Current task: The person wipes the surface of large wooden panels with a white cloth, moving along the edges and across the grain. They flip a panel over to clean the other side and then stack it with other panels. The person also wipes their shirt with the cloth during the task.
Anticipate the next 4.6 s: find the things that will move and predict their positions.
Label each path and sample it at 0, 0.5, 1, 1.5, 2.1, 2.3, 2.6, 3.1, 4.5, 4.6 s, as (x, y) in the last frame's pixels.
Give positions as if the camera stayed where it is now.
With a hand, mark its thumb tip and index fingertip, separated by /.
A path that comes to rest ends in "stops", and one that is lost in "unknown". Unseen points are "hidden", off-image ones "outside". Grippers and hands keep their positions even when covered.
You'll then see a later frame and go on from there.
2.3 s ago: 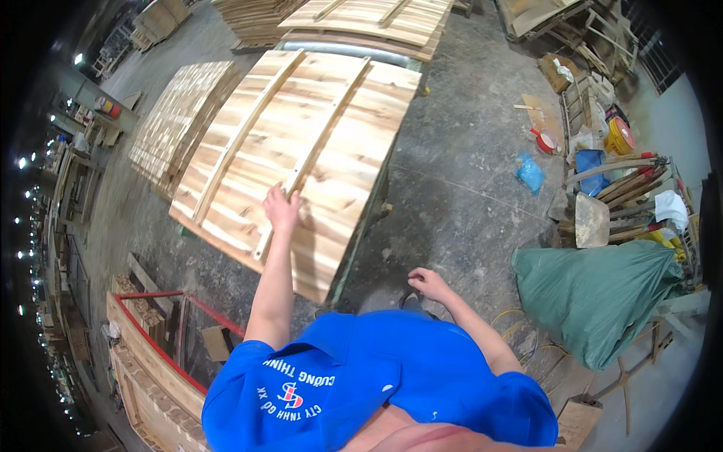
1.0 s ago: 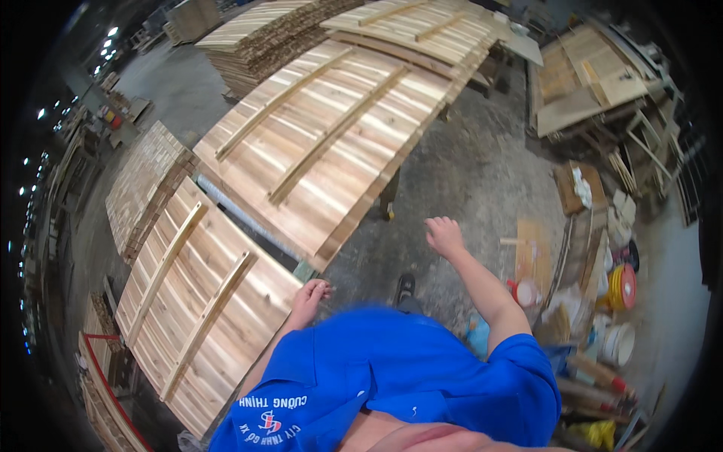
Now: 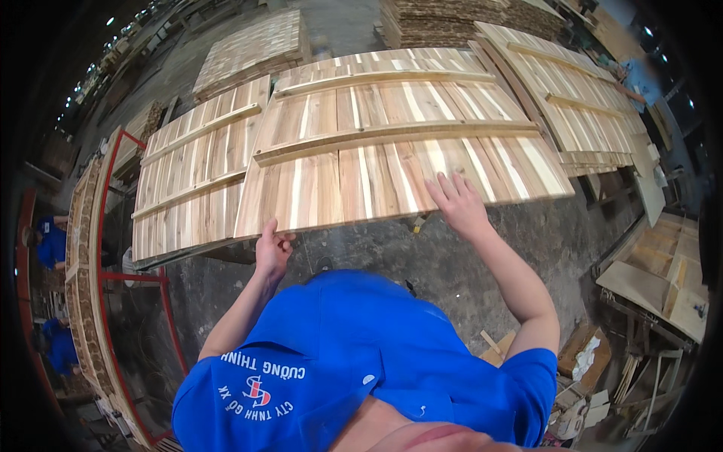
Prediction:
wooden panel with two battens: (390, 141) (360, 177) (328, 40) (347, 19) (306, 18) (283, 10) (206, 36) (78, 210) (56, 337) (56, 336)
left hand: (273, 220)/(282, 231) (201, 224)/(194, 208) (154, 84)/(141, 82) (169, 19)/(167, 21) (253, 111)/(245, 112) (239, 108)/(234, 110) (142, 153)/(139, 153) (82, 362)/(80, 355) (93, 429)/(100, 432) (92, 427)/(98, 430)
right hand: (446, 202)/(429, 181) (460, 250)/(443, 229) outside (537, 85)/(535, 89) (458, 52)/(454, 56) (435, 38)/(432, 42) (379, 16)/(378, 18) (193, 54)/(205, 48) (47, 264)/(51, 265) (47, 265)/(51, 267)

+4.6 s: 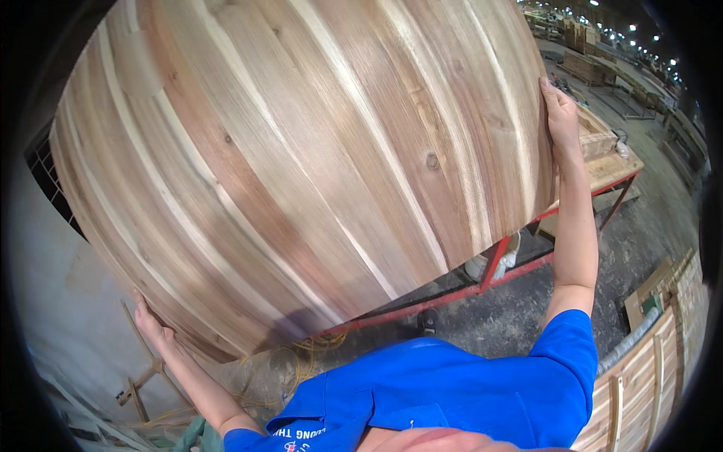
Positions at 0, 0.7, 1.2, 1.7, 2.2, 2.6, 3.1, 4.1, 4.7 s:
wooden panel with battens and chalk writing: (644, 382) (644, 382) (644, 382) (644, 382) (644, 382) (644, 382) (644, 382) hidden (634, 436)
wooden panel with two battens: (316, 164) (357, 156) (362, 143) (366, 150) (367, 146) (363, 127) stops
left hand: (136, 293)/(146, 290) (207, 197)/(212, 204) (244, 174)/(243, 188) (250, 174)/(244, 189) (252, 175)/(248, 188) (272, 164)/(250, 155) (459, 236)/(470, 215) unknown
right hand: (538, 78)/(525, 91) (470, 96)/(475, 105) (447, 94)/(453, 95) (456, 97)/(454, 101) (462, 96)/(461, 97) (470, 160)/(484, 144) (569, 430)/(579, 430) outside outside

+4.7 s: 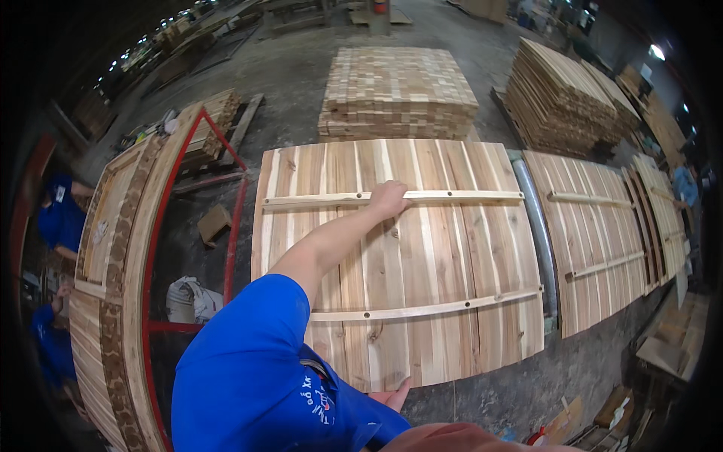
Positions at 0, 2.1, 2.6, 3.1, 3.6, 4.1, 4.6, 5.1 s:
wooden panel with battens and chalk writing: (401, 251) (50, 160) (59, 164) (63, 150) (77, 177) (84, 194) (93, 197) (93, 199)
left hand: (410, 204)/(402, 197) (58, 217)/(64, 231) (70, 201)/(73, 205) (67, 186)/(68, 184) (76, 195)/(84, 193) (99, 215)/(106, 210) (110, 227)/(118, 221) (114, 231)/(121, 225)

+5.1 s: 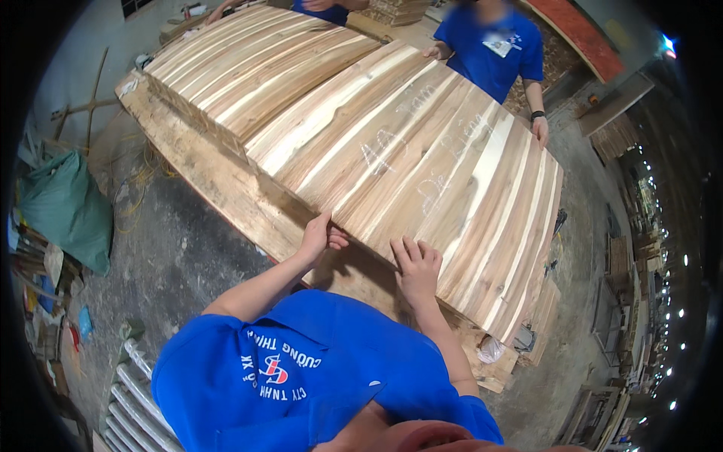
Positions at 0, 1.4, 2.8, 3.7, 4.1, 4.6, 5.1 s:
wooden panel with battens and chalk writing: (424, 169) (379, 399) stops
left hand: (327, 209)/(338, 223) (282, 282)/(279, 281) (86, 289)/(87, 295) (63, 380)/(66, 385) (77, 414)/(80, 416) unknown
right hand: (400, 267)/(395, 241) (303, 276)/(299, 253) (70, 258)/(71, 263) (81, 293)/(84, 292) (62, 362)/(64, 364) (80, 418)/(82, 417) unknown

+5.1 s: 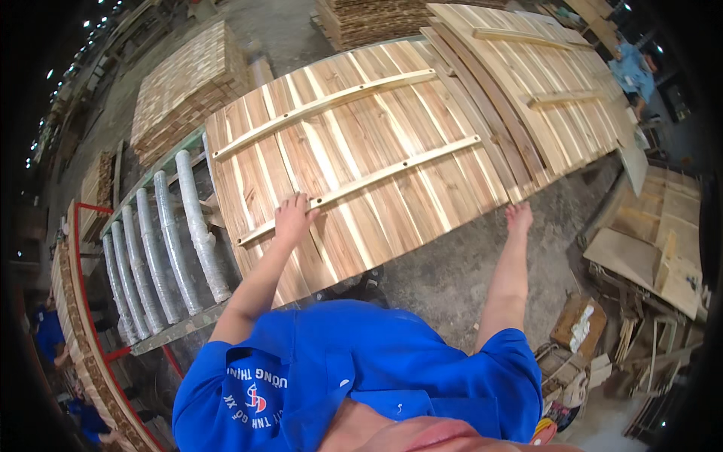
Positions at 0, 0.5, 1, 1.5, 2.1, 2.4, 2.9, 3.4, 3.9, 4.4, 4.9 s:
wooden panel with two battens: (350, 158) (359, 157) (360, 154) (357, 155) (356, 159) (355, 159) (358, 162) (322, 180) (328, 175) (219, 159) (219, 159)
stack of wooden panels: (525, 90) (525, 94) (529, 98) (524, 98) (528, 97) (535, 103) (528, 97) (508, 101) (520, 94) stops
left hand: (319, 211)/(308, 194) (316, 213)/(305, 207) (311, 215)/(300, 210) (312, 214)/(299, 206) (301, 214)/(287, 202) (297, 214)/(285, 201) (302, 218)/(288, 208) (310, 207)/(293, 192) (321, 218)/(297, 194) (233, 370)/(229, 362) (220, 424)/(218, 423)
right hand: (529, 203)/(523, 203) (531, 184)/(528, 184) (531, 180)/(528, 185) (533, 181)/(529, 184) (528, 183)/(522, 185) (527, 179)/(520, 183) (527, 186)/(523, 186) (518, 201)/(512, 205) (450, 341)/(454, 342) (315, 243)/(319, 224) (298, 253)/(303, 236)

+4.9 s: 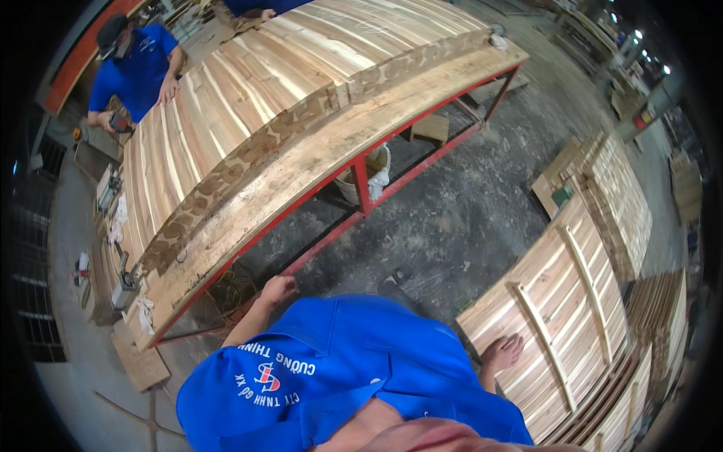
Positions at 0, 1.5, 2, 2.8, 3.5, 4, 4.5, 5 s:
left hand: (299, 290)/(297, 286) (296, 182)/(293, 193) stops
right hand: (509, 336)/(520, 333) (540, 274)/(548, 280) (540, 275)/(546, 281) (540, 275)/(547, 278) (539, 273)/(546, 277) (536, 269)/(545, 270) (528, 245)/(539, 244) (526, 242)/(538, 244)

